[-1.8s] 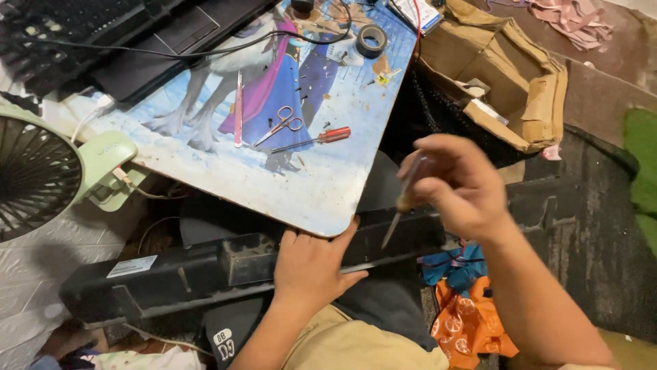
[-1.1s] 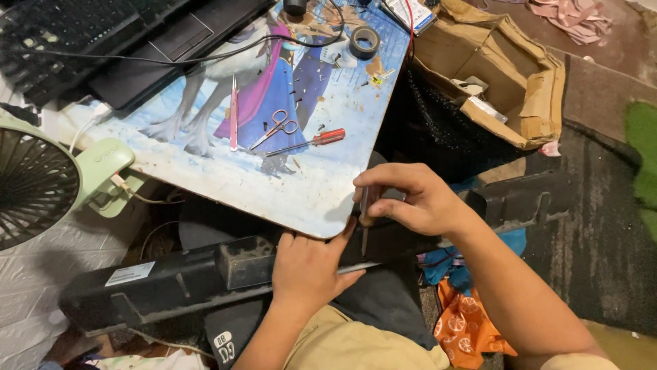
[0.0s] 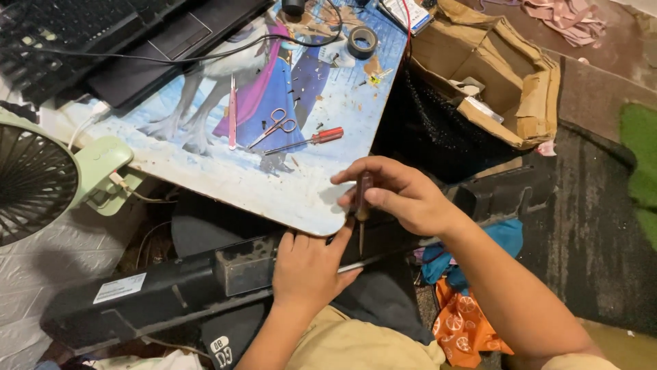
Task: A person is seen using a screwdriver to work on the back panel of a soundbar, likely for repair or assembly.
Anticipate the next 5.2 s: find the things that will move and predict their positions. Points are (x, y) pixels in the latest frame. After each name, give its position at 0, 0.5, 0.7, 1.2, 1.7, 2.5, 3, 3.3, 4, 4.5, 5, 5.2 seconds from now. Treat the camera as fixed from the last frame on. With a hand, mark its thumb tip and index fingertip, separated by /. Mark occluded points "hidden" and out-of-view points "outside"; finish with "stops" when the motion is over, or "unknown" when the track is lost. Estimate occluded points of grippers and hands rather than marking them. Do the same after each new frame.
large screwdriver with amber-brown handle: (362, 211) (366, 213) (381, 200) (352, 76) (336, 91) stops
small red-handled screwdriver: (309, 141) (309, 141) (309, 141) (309, 141) (309, 141) (377, 222) (368, 225) (368, 225) (367, 225) (368, 230) stops
right hand: (367, 191)/(345, 175) (369, 197)/(354, 171) (397, 182)/(387, 143) (371, 77)/(393, 71) (323, 144)/(331, 133) (383, 212)/(369, 204) (372, 209)/(351, 206) (373, 210)/(351, 208) (375, 209)/(354, 210) (364, 220)/(352, 201) (367, 218)/(356, 203) (377, 218)/(353, 208)

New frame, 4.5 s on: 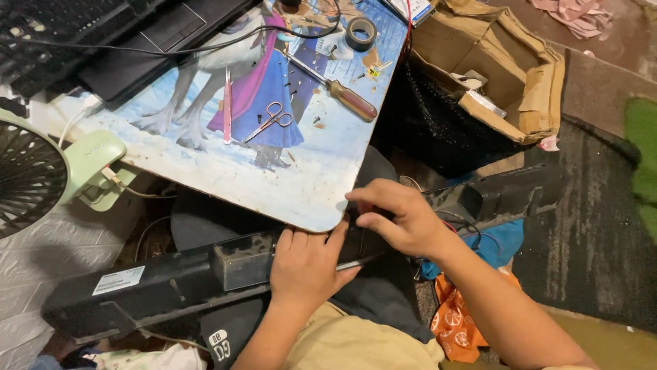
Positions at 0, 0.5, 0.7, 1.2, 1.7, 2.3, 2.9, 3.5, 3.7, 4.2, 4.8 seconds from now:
right hand: (360, 218)/(348, 198) (363, 216)/(352, 200) (373, 216)/(348, 206) (356, 224)/(349, 205) (368, 214)/(353, 204) (378, 218)/(353, 205) (370, 220)/(348, 211) (361, 223)/(354, 203) (369, 221)/(348, 204) (368, 225)/(355, 214) (378, 218)/(349, 209)

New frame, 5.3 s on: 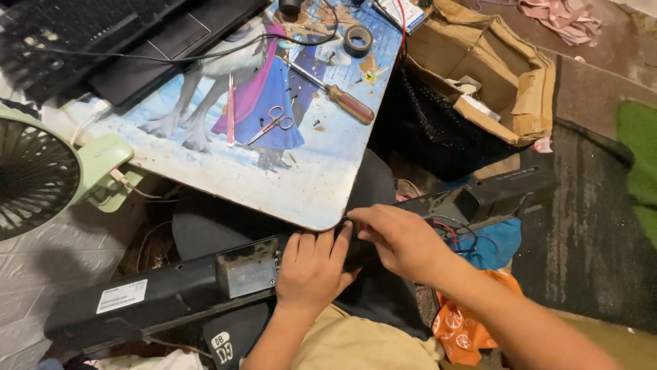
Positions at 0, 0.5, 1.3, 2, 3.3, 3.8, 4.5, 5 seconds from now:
long black soundbar: (320, 252) (320, 252) (322, 254) (320, 253) (314, 265) (287, 274) (311, 274) (313, 285)
small red-handled screwdriver: hidden hidden hidden (369, 232) (559, 228) (523, 224) hidden hidden
left hand: (359, 253)/(346, 224) (363, 257)/(347, 227) (369, 262)/(348, 226) (370, 256)/(346, 223) (321, 286)/(304, 249) (312, 303)/(280, 245) (441, 272)/(423, 218) (436, 262)/(425, 232)
right hand: (364, 231)/(352, 216) (364, 241)/(373, 238) (359, 236)/(372, 232) (385, 235)/(364, 232) (533, 214)/(554, 202) (512, 211)/(507, 200) (556, 228)/(518, 232) (542, 225)/(512, 195)

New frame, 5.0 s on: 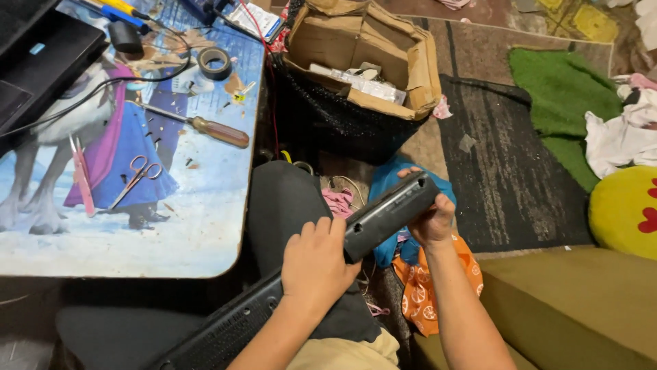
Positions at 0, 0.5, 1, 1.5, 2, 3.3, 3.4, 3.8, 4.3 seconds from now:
long black soundbar: (236, 327) (225, 335) (214, 336) (204, 335) (200, 339) (188, 345) (181, 346) (166, 345) (189, 322)
small red-handled screwdriver: hidden hidden hidden (408, 153) (210, 153) (169, 137) (172, 135) (345, 199) hidden
left hand: (359, 258)/(340, 234) (340, 293)/(323, 244) (339, 278)/(312, 235) (329, 255)/(298, 236) (326, 259)/(292, 220) (310, 265)/(291, 222) (306, 263)/(288, 222) (304, 252)/(290, 212) (308, 235)/(292, 198)
right hand: (437, 195)/(410, 172) (432, 218)/(401, 187) (409, 205)/(382, 179) (388, 140)/(386, 140) (200, 153)/(199, 150) (170, 130)/(172, 138) (177, 135)/(163, 131) (318, 195)/(306, 194) (326, 222)/(318, 225)

